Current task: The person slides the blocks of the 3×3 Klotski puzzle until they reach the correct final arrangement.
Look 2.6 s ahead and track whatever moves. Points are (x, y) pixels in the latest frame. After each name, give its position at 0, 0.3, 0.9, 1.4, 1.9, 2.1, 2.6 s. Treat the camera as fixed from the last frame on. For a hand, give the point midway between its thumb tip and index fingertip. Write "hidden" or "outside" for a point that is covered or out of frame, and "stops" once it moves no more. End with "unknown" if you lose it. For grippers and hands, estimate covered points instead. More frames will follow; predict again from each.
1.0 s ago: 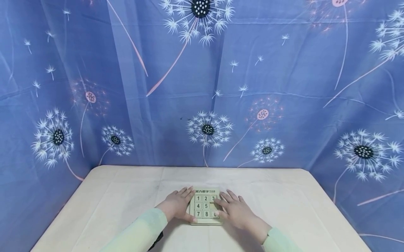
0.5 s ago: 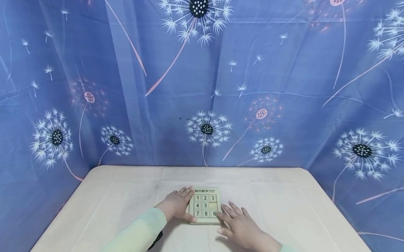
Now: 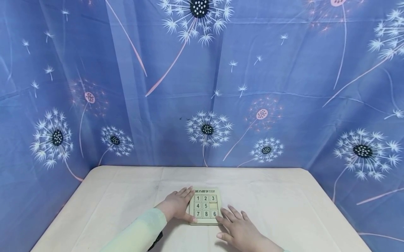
number 6 puzzle tile: (215, 214) (215, 214) (214, 211) (214, 208) stops
right hand: (218, 227) (218, 227) (217, 223) (216, 220) (216, 217) stops

